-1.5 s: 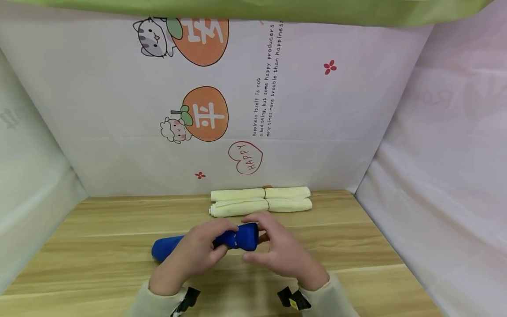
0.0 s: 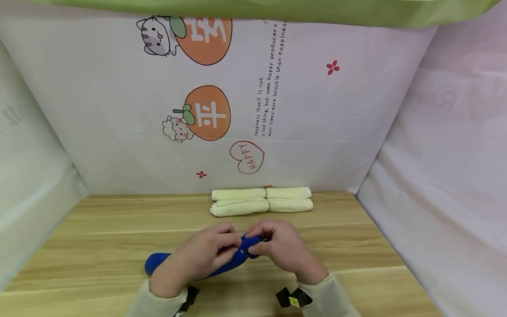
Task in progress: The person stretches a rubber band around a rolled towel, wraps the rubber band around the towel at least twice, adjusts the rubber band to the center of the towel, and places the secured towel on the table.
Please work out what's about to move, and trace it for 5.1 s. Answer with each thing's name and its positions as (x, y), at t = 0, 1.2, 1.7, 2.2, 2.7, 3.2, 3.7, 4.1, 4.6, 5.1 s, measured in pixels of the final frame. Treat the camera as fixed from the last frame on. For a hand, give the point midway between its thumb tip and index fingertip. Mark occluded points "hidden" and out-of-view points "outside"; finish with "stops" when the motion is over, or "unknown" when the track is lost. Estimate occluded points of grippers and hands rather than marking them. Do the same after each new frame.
blue rolled towel: (222, 266) (235, 250) (240, 250) (237, 245) (233, 246) (237, 246) (243, 252) (245, 247) (235, 245) (236, 260)
thin rubber band: (242, 251) (251, 243) (256, 242) (250, 241) (250, 241) (258, 237) (256, 245) (256, 239) (247, 242) (256, 243)
left hand: (244, 252) (255, 248) (257, 254) (256, 242) (251, 246) (260, 240) (259, 253) (262, 246) (253, 241) (258, 241)
right hand: (250, 243) (259, 232) (275, 218) (265, 221) (263, 228) (269, 222) (268, 222) (271, 221) (263, 228) (268, 225)

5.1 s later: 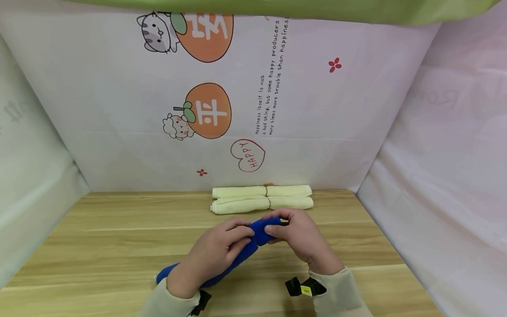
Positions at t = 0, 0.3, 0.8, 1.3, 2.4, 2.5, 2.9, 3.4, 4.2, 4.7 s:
blue rolled towel: (236, 259) (240, 259) (241, 243) (236, 244) (241, 244) (240, 244) (244, 243) (243, 242) (245, 236) (238, 241)
thin rubber band: (256, 242) (257, 243) (252, 236) (248, 239) (254, 240) (253, 239) (253, 239) (252, 240) (245, 240) (241, 238)
left hand: (258, 240) (257, 246) (260, 241) (253, 240) (258, 243) (258, 241) (256, 242) (257, 242) (247, 245) (244, 237)
right hand: (268, 224) (267, 224) (270, 211) (264, 224) (271, 215) (269, 216) (270, 215) (271, 213) (269, 214) (265, 221)

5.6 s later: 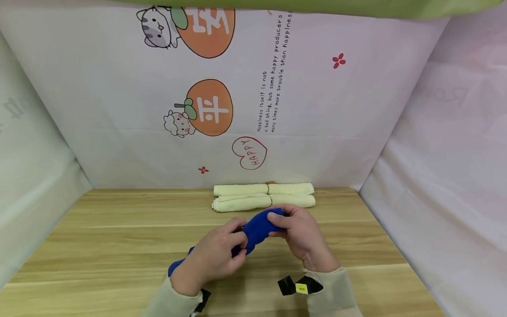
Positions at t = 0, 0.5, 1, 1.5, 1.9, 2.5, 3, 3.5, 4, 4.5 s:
left hand: (249, 250) (252, 241) (249, 241) (246, 250) (255, 239) (250, 242) (245, 251) (256, 244) (256, 247) (253, 241)
right hand: (272, 214) (272, 212) (270, 217) (274, 211) (275, 211) (271, 214) (276, 210) (279, 207) (280, 206) (274, 212)

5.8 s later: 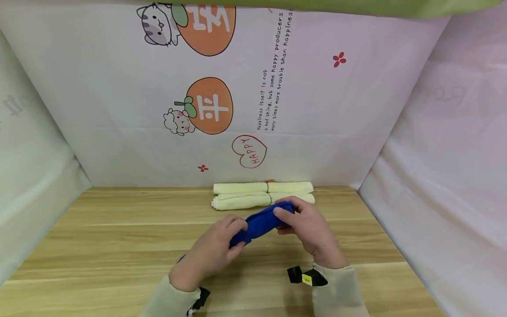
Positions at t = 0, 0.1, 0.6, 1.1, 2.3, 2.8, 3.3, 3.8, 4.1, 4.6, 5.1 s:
blue rolled towel: (242, 237) (242, 237) (248, 243) (252, 244) (245, 238) (247, 243) (246, 240) (243, 235) (246, 241) (248, 244) (244, 237)
thin rubber band: (247, 236) (246, 236) (251, 243) (256, 239) (245, 241) (250, 243) (251, 241) (243, 236) (249, 240) (249, 251) (240, 241)
left hand: (252, 237) (251, 237) (253, 246) (258, 238) (251, 241) (253, 246) (253, 245) (247, 236) (251, 242) (245, 254) (247, 241)
right hand: (279, 206) (277, 207) (280, 208) (286, 204) (276, 212) (283, 209) (288, 206) (281, 210) (284, 210) (289, 205) (285, 207)

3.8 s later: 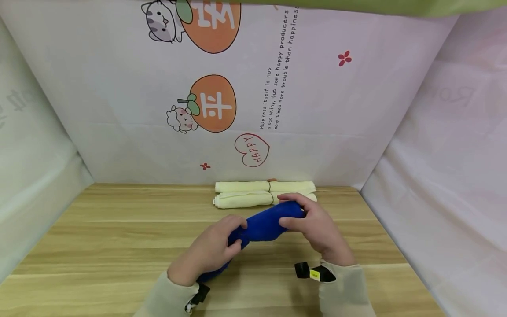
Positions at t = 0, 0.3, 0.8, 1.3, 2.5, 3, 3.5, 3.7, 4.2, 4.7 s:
blue rolled towel: (245, 234) (248, 240) (250, 243) (246, 236) (253, 240) (251, 240) (252, 241) (252, 243) (244, 233) (249, 233)
thin rubber band: (246, 235) (251, 240) (251, 250) (242, 240) (256, 243) (251, 241) (252, 245) (252, 246) (240, 239) (248, 238)
left hand: (250, 235) (253, 242) (247, 253) (249, 240) (259, 244) (255, 243) (251, 250) (248, 255) (248, 235) (253, 239)
right hand: (283, 210) (287, 210) (292, 205) (288, 206) (296, 201) (290, 204) (287, 205) (292, 201) (286, 205) (292, 206)

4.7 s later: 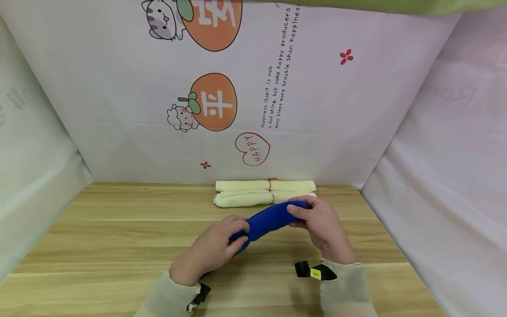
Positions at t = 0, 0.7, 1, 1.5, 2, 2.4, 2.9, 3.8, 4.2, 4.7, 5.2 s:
blue rolled towel: (250, 232) (251, 242) (252, 238) (248, 237) (253, 240) (254, 239) (254, 238) (257, 217) (271, 213) (272, 209) (269, 208)
thin rubber band: (249, 237) (250, 248) (252, 242) (242, 241) (252, 244) (254, 244) (257, 241) (255, 217) (268, 213) (271, 209) (269, 208)
left hand: (254, 238) (249, 252) (256, 247) (249, 240) (254, 249) (255, 248) (256, 247) (215, 216) (233, 211) (237, 207) (249, 222)
right hand: (293, 206) (292, 205) (293, 204) (291, 209) (293, 206) (293, 205) (297, 203) (311, 207) (320, 208) (319, 204) (292, 218)

